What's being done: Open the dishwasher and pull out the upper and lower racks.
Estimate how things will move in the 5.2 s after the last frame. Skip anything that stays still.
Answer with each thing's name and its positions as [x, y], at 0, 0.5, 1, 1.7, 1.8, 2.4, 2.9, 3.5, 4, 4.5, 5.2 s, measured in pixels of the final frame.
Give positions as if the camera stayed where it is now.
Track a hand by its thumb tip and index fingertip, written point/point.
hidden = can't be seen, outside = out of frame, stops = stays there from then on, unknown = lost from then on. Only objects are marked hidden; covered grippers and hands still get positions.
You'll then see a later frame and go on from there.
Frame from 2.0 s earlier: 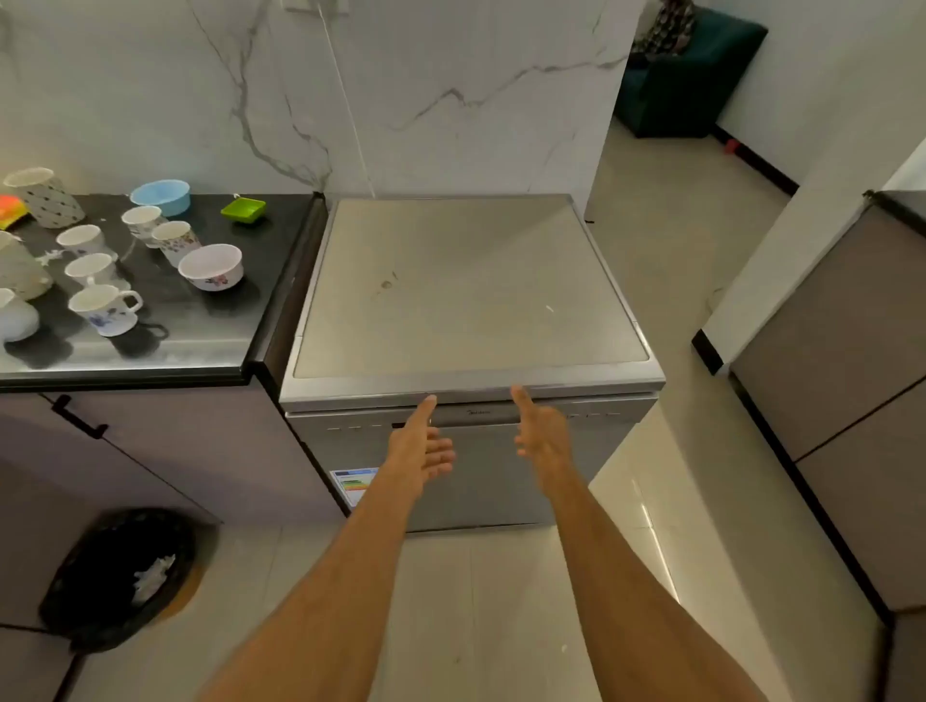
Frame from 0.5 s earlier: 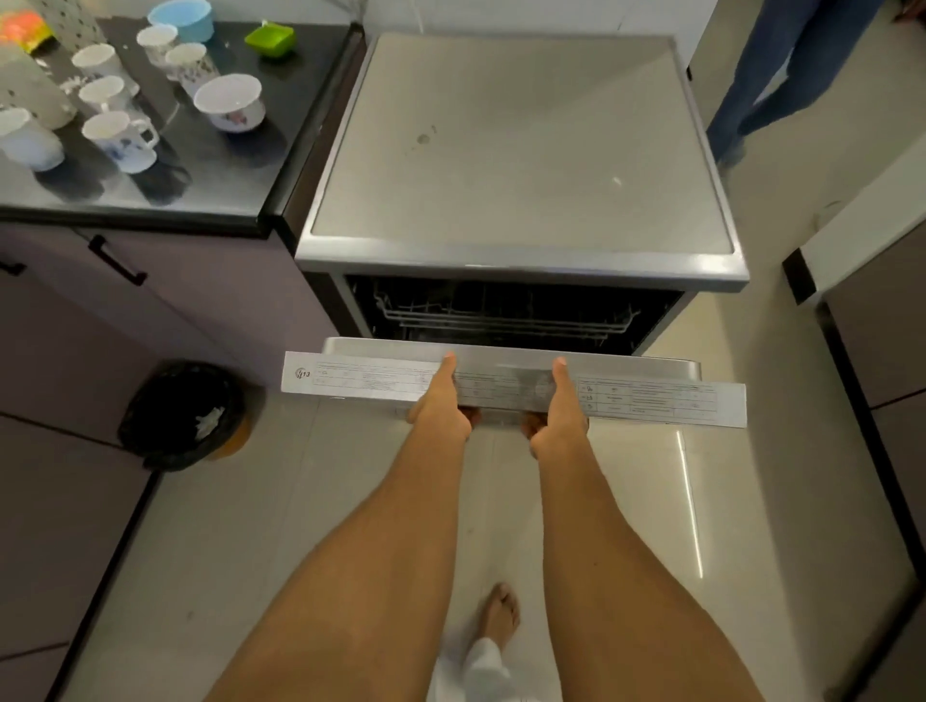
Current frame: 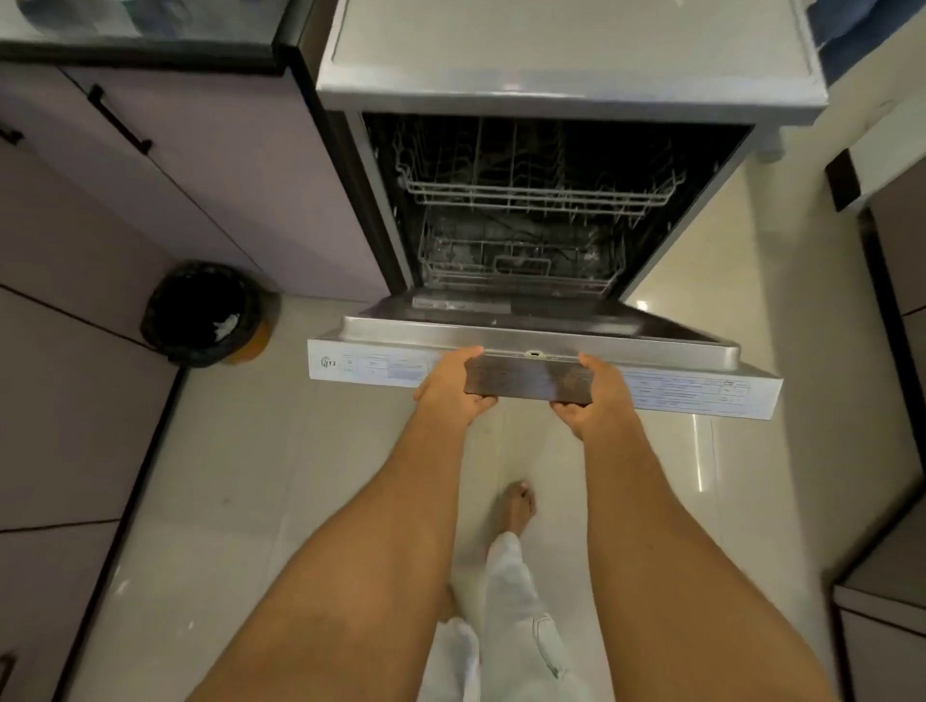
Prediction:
silver dishwasher door: [535, 333] [521, 395] [515, 423] [512, 418] stops
left hand: [488, 346]/[459, 365] [476, 481]/[471, 484] [473, 540]/[458, 536] [468, 538]/[453, 544] [469, 536]/[455, 545] [473, 532]/[455, 542] [460, 521]/[451, 526] [390, 462]/[391, 471] [412, 350]/[414, 356] [442, 292]/[445, 291] [469, 291]/[466, 262]
right hand: [573, 353]/[583, 376] [553, 483]/[559, 491] [533, 542]/[535, 547] [525, 547]/[528, 548] [523, 547]/[528, 548] [512, 548]/[523, 558] [489, 527]/[497, 529] [461, 474]/[469, 475] [489, 365]/[495, 367] [501, 306]/[504, 306] [515, 287]/[516, 276]

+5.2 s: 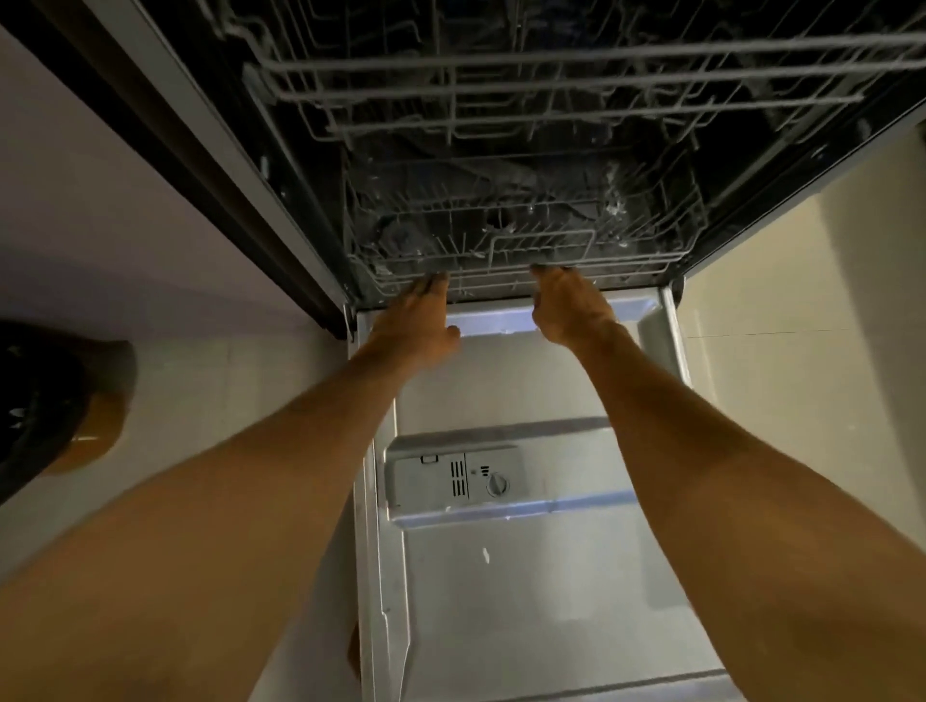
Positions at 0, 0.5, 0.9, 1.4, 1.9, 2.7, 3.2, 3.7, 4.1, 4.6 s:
lower wire dishwasher rack: [518, 217] [518, 217] [526, 267] [541, 368] [550, 453] [551, 484] stops
upper wire dishwasher rack: [557, 51] [557, 51] [557, 51] [557, 51] [557, 51] [557, 51] [557, 51] [563, 8] [575, 43] [604, 173]
left hand: [456, 321]/[440, 263] [429, 329]/[428, 278] [434, 437]/[431, 390] [438, 611]/[443, 546] outside/[454, 668] [492, 662]/[504, 652] [484, 283]/[461, 209] [461, 166]/[455, 23] [435, 195]/[481, 158] [460, 477]/[524, 413]
right hand: [541, 296]/[535, 273] [539, 303]/[535, 285] [551, 405]/[547, 390] [579, 581]/[563, 549] outside/[584, 670] [634, 658]/[609, 658] [672, 279]/[649, 250] [678, 96]/[643, 53] [737, 183]/[692, 143] [823, 443]/[759, 413]

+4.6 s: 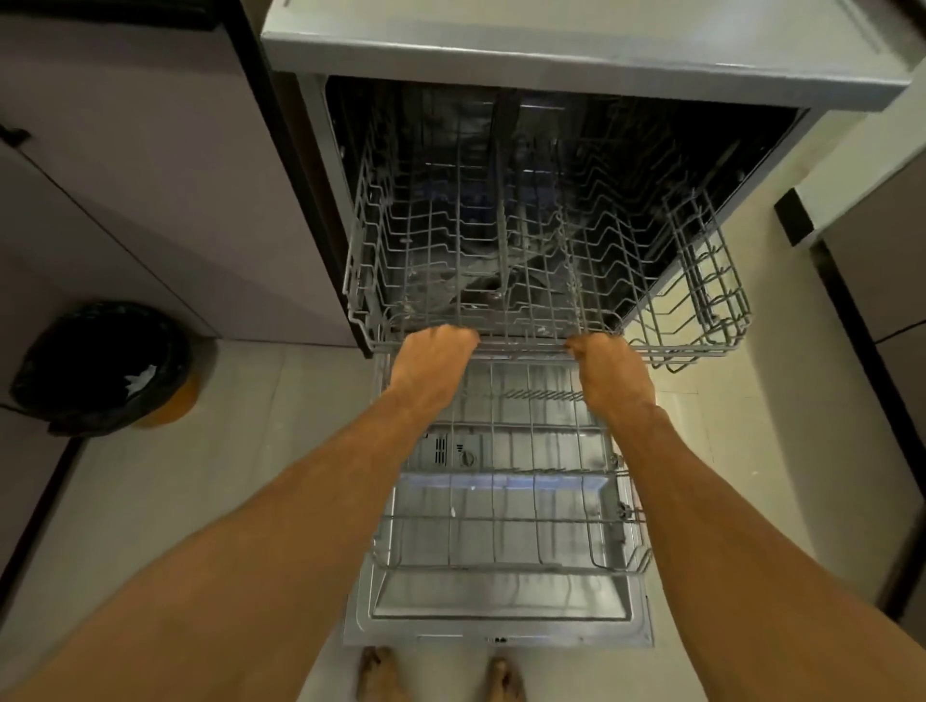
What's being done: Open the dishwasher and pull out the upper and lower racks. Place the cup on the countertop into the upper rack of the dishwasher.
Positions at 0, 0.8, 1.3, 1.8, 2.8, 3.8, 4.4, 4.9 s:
upper wire dishwasher rack: [532, 253] [536, 285] [541, 322] [542, 349] [542, 273] stops
left hand: [439, 350]/[469, 334] [459, 418]/[470, 403] [456, 472]/[464, 466] [461, 514]/[464, 511] [301, 345]/[308, 337] outside outside outside
right hand: [593, 360]/[572, 350] [596, 420]/[583, 413] [609, 485]/[585, 462] [620, 530]/[597, 512] [444, 327]/[460, 355] outside outside outside

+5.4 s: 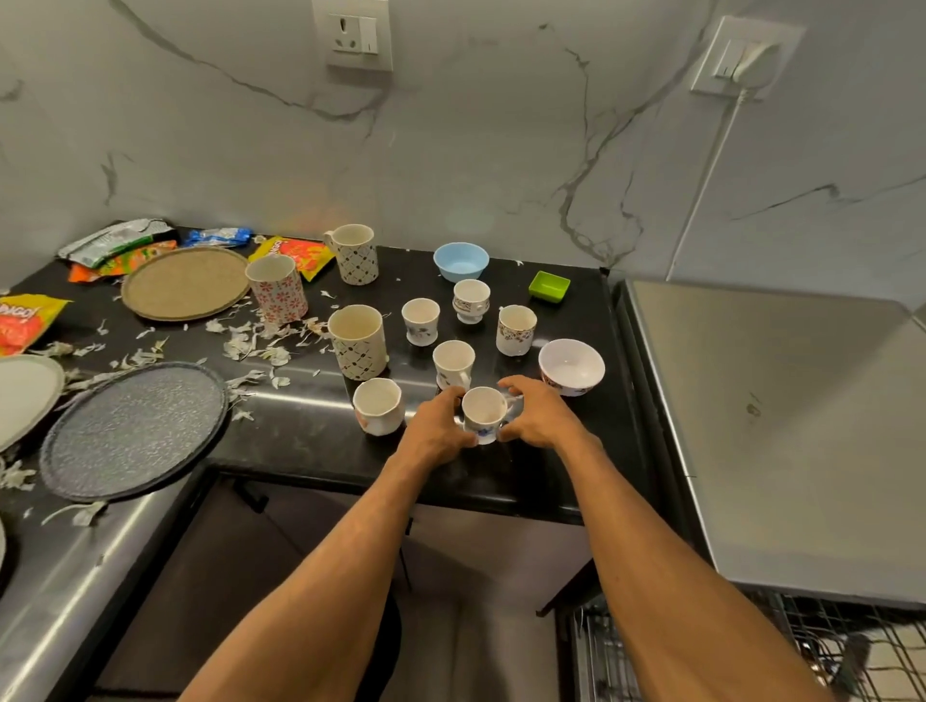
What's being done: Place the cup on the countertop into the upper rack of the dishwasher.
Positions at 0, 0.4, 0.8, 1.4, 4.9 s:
white cup with blue flowers: [485, 414] [495, 414] [544, 413] [724, 509] [760, 595]
left hand: [477, 442]/[466, 394] [505, 441]/[483, 397] [559, 449]/[535, 396] [728, 541]/[714, 506] [736, 598]/[743, 596]
right hand: [499, 440]/[500, 385] [499, 438]/[506, 396] [550, 429]/[560, 400] [723, 549]/[751, 507] [778, 621]/[774, 600]

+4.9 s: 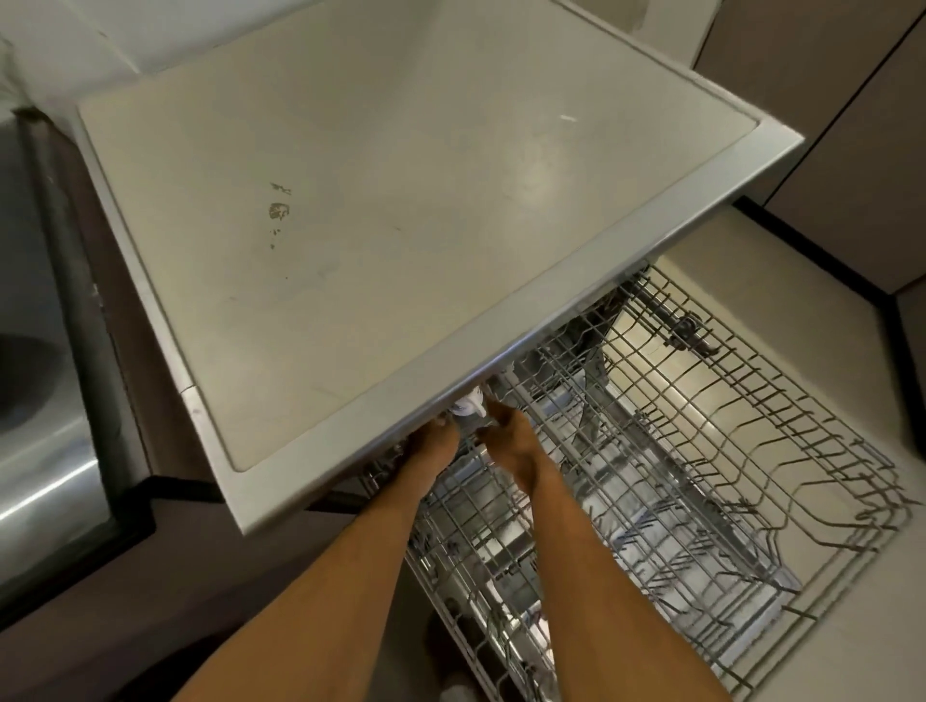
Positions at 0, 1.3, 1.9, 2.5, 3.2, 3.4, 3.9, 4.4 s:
small white cup: outside outside outside outside outside outside [308, 605] [524, 484]
left hand: [451, 424]/[457, 416] outside outside outside outside outside outside/[265, 582] [537, 496]/[504, 478]
right hand: [478, 427]/[478, 401] outside outside outside outside outside [341, 621]/[405, 549] [564, 525]/[537, 475]

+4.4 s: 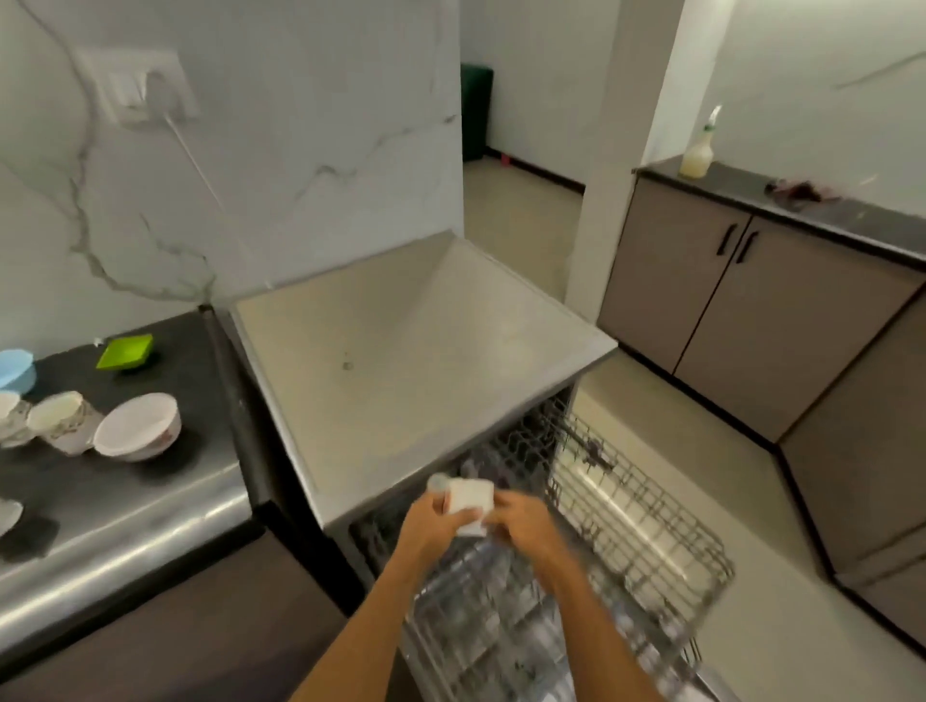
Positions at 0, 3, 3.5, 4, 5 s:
small white cup: [470, 505] [466, 528] [463, 530] stops
left hand: [477, 512]/[461, 508] [454, 525]/[452, 514] [414, 553]/[418, 534] [147, 666]/[151, 634] outside

